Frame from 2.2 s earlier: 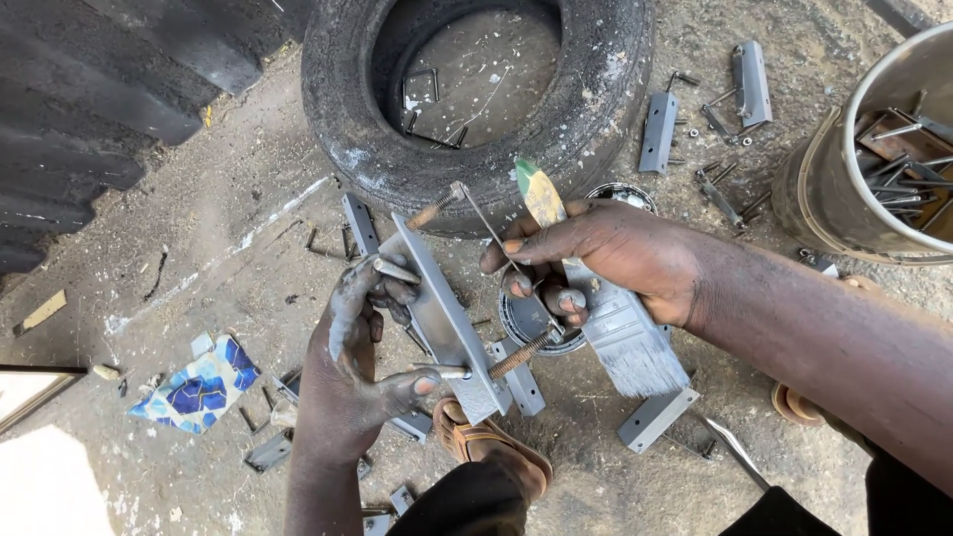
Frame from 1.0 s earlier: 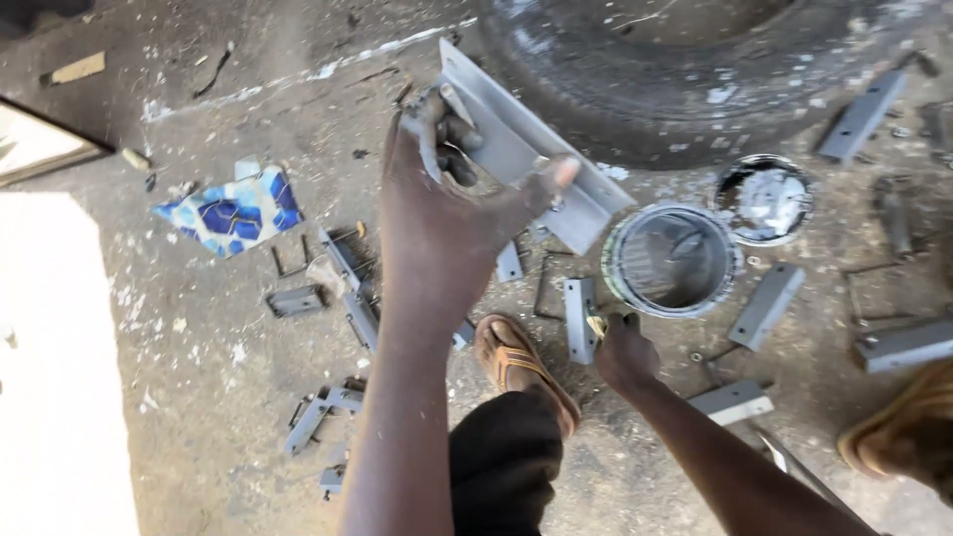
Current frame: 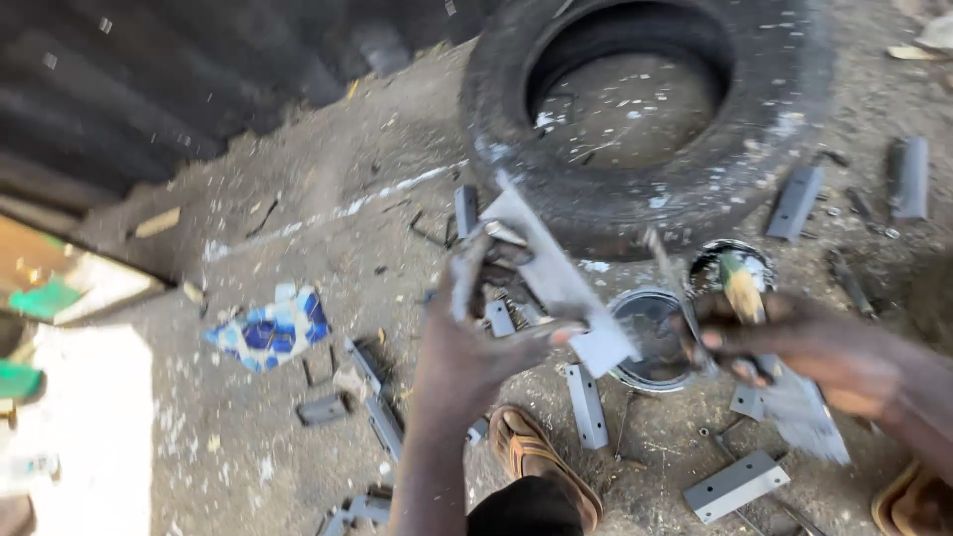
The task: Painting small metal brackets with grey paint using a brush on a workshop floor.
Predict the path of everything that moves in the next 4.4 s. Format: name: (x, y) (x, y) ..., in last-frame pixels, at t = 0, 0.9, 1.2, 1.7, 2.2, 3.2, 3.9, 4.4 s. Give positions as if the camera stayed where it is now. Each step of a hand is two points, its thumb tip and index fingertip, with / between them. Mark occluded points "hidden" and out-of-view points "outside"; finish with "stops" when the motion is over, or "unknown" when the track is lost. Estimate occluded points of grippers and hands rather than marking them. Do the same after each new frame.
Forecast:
paintbrush with green-tipped handle: (777, 365) (876, 329) (853, 323) (849, 327) (811, 351) (751, 286) (812, 302) (804, 257)
grey angle bracket with bolts inserted: (554, 280) (675, 284) (665, 282) (657, 278) (649, 287) (660, 290) (721, 280) (696, 294)
metal strap with two bolts: (677, 301) (764, 229) (741, 233) (744, 234) (712, 251) (715, 251) (766, 252) (772, 259)
left hand: (570, 332)/(500, 238) (652, 361)/(605, 214) (665, 353)/(609, 221) (657, 351)/(597, 219) (652, 355)/(588, 214) (673, 369)/(609, 239) (729, 336)/(654, 260) (707, 354)/(636, 231)
right hand: (708, 339)/(677, 346) (776, 241)/(725, 275) (755, 250)/(707, 277) (755, 253)/(705, 280) (725, 279)/(698, 306) (722, 297)/(710, 306) (759, 246)/(722, 184) (757, 253)/(760, 172)

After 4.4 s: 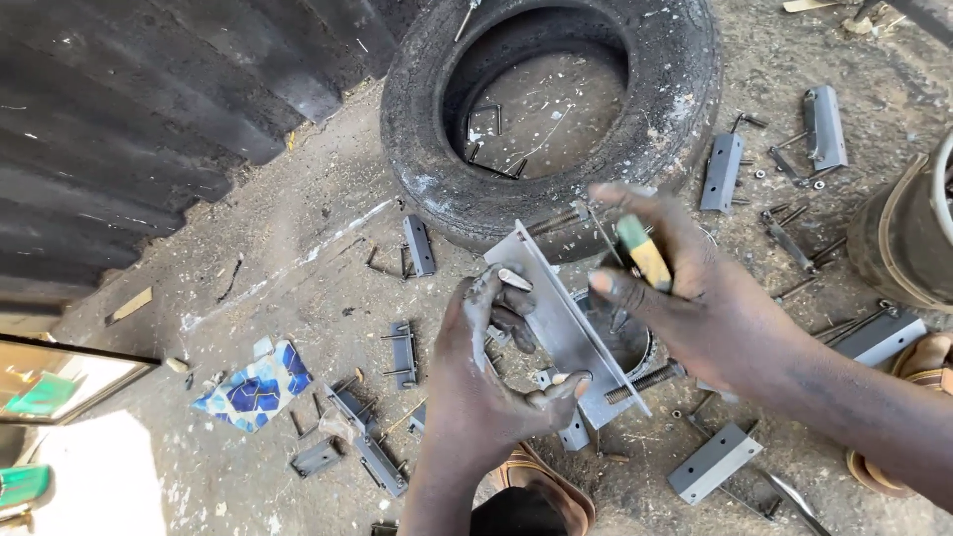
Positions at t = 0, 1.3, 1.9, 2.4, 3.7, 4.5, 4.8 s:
paintbrush with green-tipped handle: (655, 271) (695, 272) (671, 299) (680, 302) (667, 310) (681, 343) (660, 339)
grey angle bracket with bolts inserted: (563, 325) (564, 314) (580, 349) (565, 340) (570, 353) (521, 335) (507, 332)
metal strap with two bolts: (622, 280) (652, 271) (637, 290) (645, 288) (634, 300) (578, 270) (565, 257)
left hand: (582, 381)/(500, 273) (575, 378)/(520, 271) (583, 398)/(539, 290) (550, 403)/(486, 274) (549, 417)/(494, 283) (508, 398)/(448, 286) (495, 393)/(456, 298)
right hand: (606, 278)/(610, 192) (625, 235)/(618, 190) (619, 278)/(584, 226) (624, 264)/(585, 194) (610, 269)/(575, 202) (590, 346)/(552, 313) (605, 414)/(556, 251)

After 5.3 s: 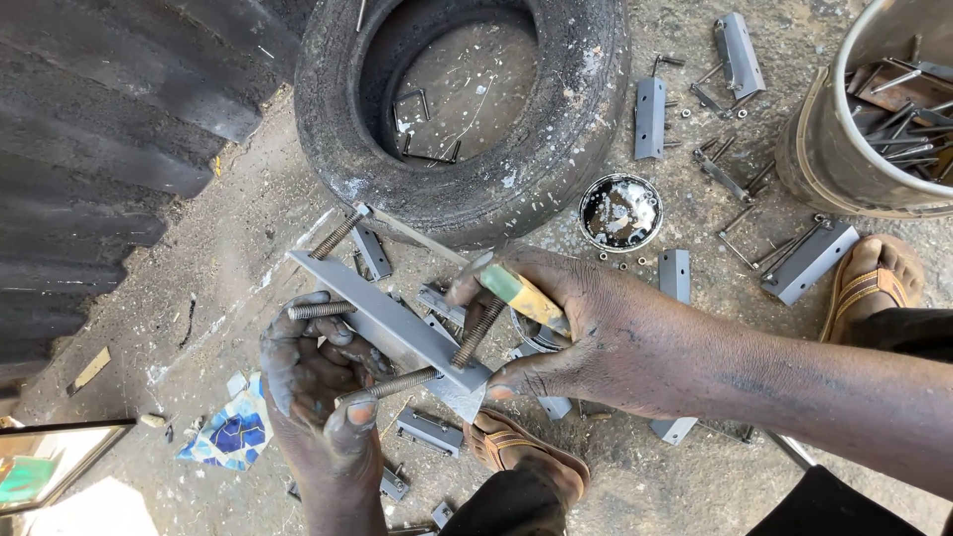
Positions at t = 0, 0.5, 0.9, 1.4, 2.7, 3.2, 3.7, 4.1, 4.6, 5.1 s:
paintbrush with green-tipped handle: (539, 308) (531, 358) (536, 344) (608, 274) (601, 246) (611, 258) (603, 271) (597, 259) (605, 415) (584, 380)
grey angle bracket with bolts inserted: (393, 331) (390, 328) (402, 331) (502, 338) (507, 319) (490, 333) (491, 347) (464, 329) (339, 287) (290, 354)
metal strap with two bolts: (432, 246) (427, 258) (430, 265) (561, 284) (564, 258) (573, 267) (561, 279) (561, 275) (576, 370) (582, 410)
left hand: (361, 411)/(309, 305) (367, 415)/(326, 304) (377, 416)/(344, 309) (515, 413)/(409, 297) (525, 378)/(459, 323) (474, 410)/(411, 297) (469, 421)/(398, 301) (458, 399)/(395, 296) (322, 316)/(277, 321) (247, 398)/(219, 417)
right hand: (480, 392)/(458, 314) (475, 403)/(456, 364) (489, 426)/(431, 267) (528, 260)/(513, 195) (517, 235)/(505, 181) (532, 238)/(502, 200) (512, 240)/(485, 202) (518, 260)/(489, 214) (566, 434)/(559, 389) (561, 391)/(559, 354)

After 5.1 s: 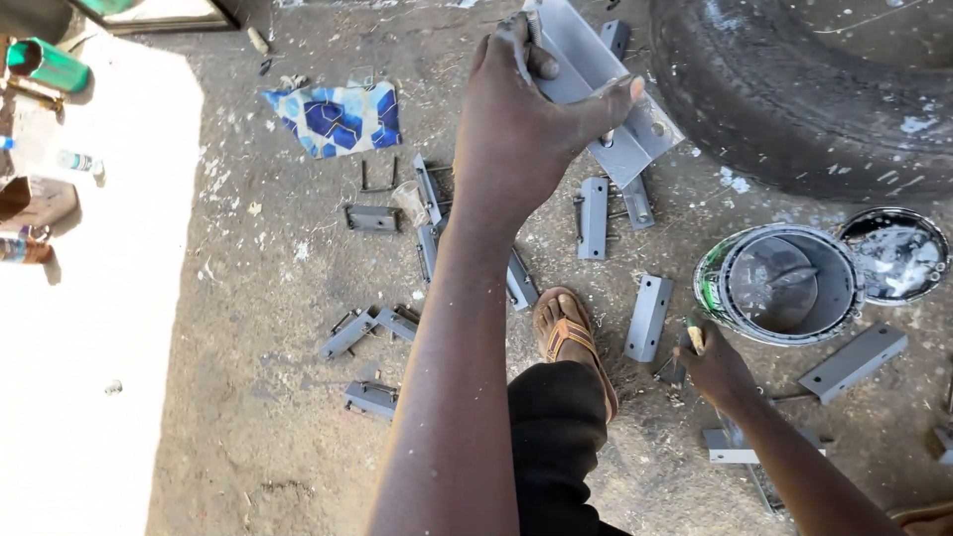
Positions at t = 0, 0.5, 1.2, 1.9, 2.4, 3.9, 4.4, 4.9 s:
paintbrush with green-tipped handle: (703, 357) (704, 378) (736, 388) (703, 393) (686, 383) outside outside outside
grey angle bracket with bolts inserted: (603, 89) (590, 262) (590, 308) (575, 306) stops
metal strap with two bolts: (673, 375) (672, 375) (687, 361) (672, 380) (670, 347) outside outside outside
grey angle bracket with holes: (648, 317) (648, 317) (648, 317) (650, 320) (645, 319) outside outside outside
left hand: (632, 90)/(545, 83) (591, 259)/(574, 258) (561, 291)/(551, 294) (642, 312)/(626, 313) (639, 310)/(632, 316) outside outside outside
right hand: (676, 348)/(694, 318) (663, 347)/(684, 338) (700, 361)/(703, 368) (679, 357)/(680, 374) (660, 342)/(655, 347) outside outside outside

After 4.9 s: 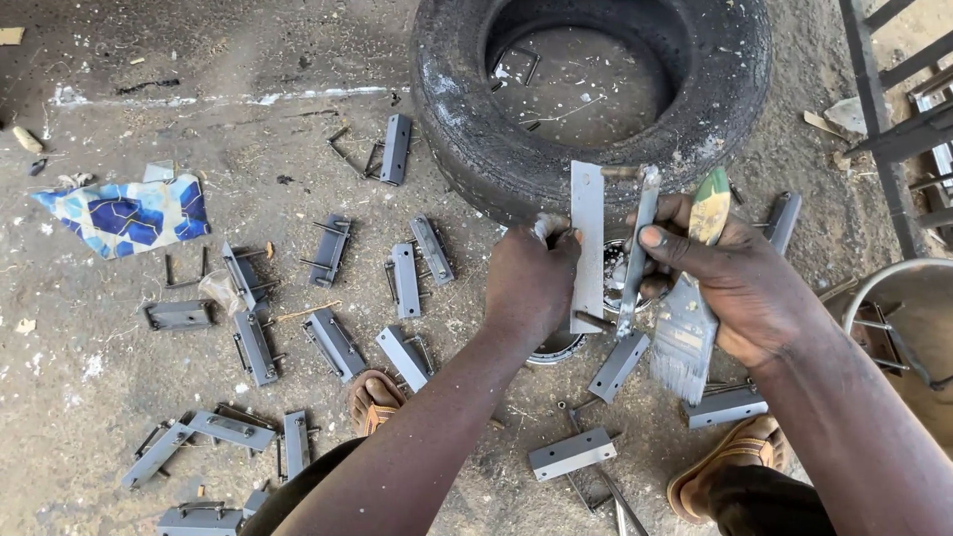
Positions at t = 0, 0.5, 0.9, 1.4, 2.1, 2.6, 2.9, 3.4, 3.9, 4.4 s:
paintbrush with green-tipped handle: (692, 286) (691, 283) (685, 284) (686, 284) (677, 267) (678, 258) (676, 231) (662, 313) (669, 312) (680, 300)
metal strap with two bolts: (637, 250) (638, 248) (630, 251) (644, 256) (647, 276) (645, 283) (634, 294) (592, 220) (634, 250) (652, 254)
grey angle bracket with holes: (587, 247) (593, 246) (591, 249) (602, 243) (605, 233) (608, 232) (632, 220) (566, 224) (591, 226) (546, 233)
left hand: (571, 235)/(585, 234) (575, 238)/(586, 237) (570, 241)/(585, 241) (581, 238)/(590, 230) (574, 241)/(582, 246) (575, 242)/(585, 245) (607, 247)/(615, 246) (566, 215)/(568, 225) (590, 236)/(580, 238) (541, 218)/(544, 222)
right hand: (647, 239)/(639, 222) (644, 235)/(634, 220) (636, 239)/(624, 223) (650, 215)/(631, 164) (650, 202)/(647, 180) (648, 202)/(635, 183) (638, 202)/(665, 158) (596, 253)/(601, 265) (622, 230)/(609, 241) (653, 224)/(632, 221)

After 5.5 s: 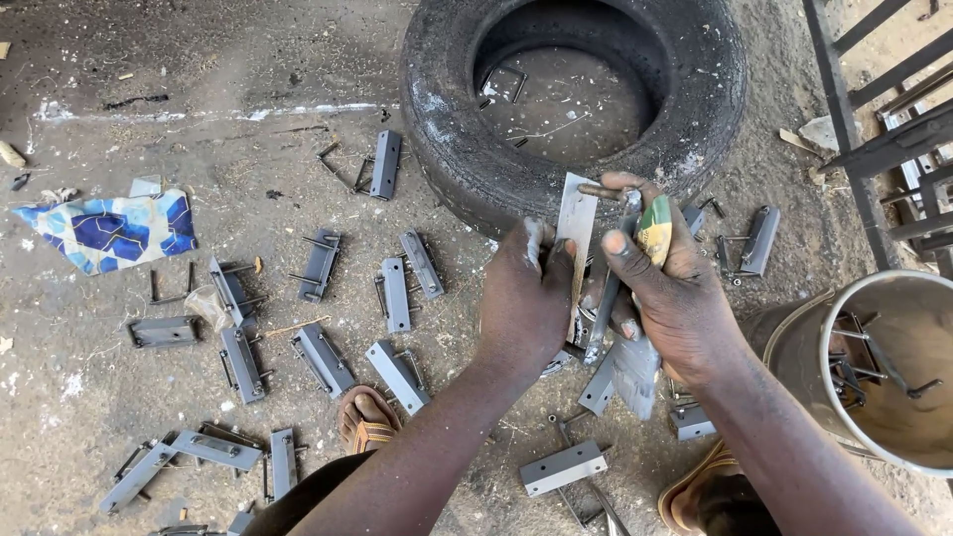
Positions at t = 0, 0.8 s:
right hand: (605, 236)/(606, 181) (605, 230)/(599, 215)

